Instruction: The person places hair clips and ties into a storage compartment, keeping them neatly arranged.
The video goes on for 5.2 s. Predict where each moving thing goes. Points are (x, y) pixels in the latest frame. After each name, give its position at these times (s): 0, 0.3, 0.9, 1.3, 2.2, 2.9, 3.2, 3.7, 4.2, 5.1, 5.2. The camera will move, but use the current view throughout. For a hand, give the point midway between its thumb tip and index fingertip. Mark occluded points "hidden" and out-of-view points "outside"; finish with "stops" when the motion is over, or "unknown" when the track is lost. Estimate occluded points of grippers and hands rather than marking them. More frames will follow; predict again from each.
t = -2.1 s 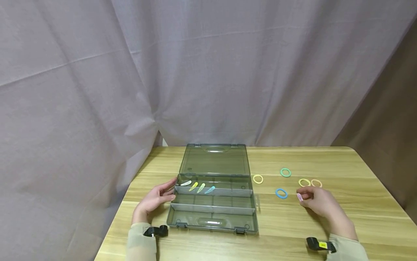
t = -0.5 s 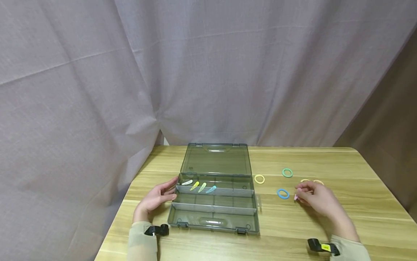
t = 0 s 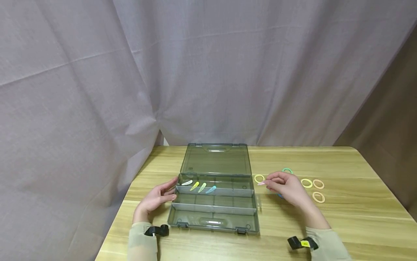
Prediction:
pink hair clip: (262, 183) (242, 181) (222, 184) (222, 186) (221, 190) stops
right hand: (272, 180) (251, 177) (231, 182) (231, 183) (232, 185) (232, 185) (232, 185) (232, 185) (239, 176) (284, 179) (286, 180)

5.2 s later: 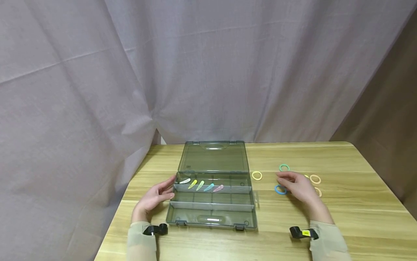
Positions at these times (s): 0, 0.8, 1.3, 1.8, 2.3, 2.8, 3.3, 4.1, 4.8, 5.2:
blue hair tie: (281, 190) (281, 190) (281, 189) (281, 190) (281, 190) (282, 190) (273, 183) (189, 190) (182, 196) (181, 196)
right hand: (283, 176) (289, 183) (288, 185) (287, 185) (288, 185) (288, 185) (277, 179) (196, 184) (191, 191) (190, 191)

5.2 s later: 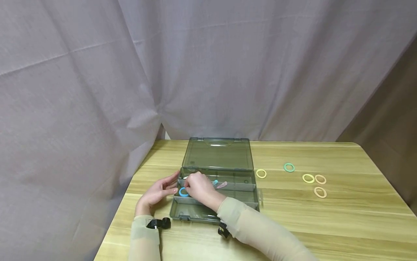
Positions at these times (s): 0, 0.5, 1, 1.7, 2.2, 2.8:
right hand: (193, 187) (192, 189) (192, 188) (192, 191) (193, 190) (237, 169)

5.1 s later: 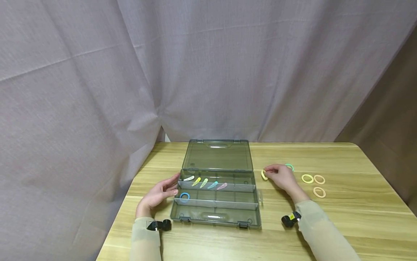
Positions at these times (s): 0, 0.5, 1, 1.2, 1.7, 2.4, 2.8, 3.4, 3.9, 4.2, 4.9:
yellow hair tie: (265, 174) (263, 172) (248, 170) (237, 175) (206, 187) (197, 196) stops
right hand: (271, 171) (270, 167) (255, 166) (243, 170) (212, 182) (203, 190) stops

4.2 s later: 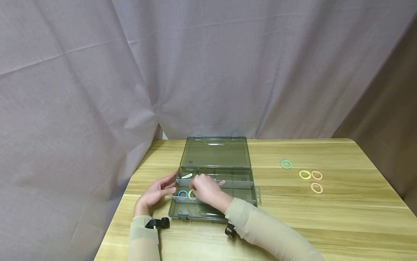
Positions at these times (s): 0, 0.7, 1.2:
right hand: (200, 189) (201, 188) (219, 178)

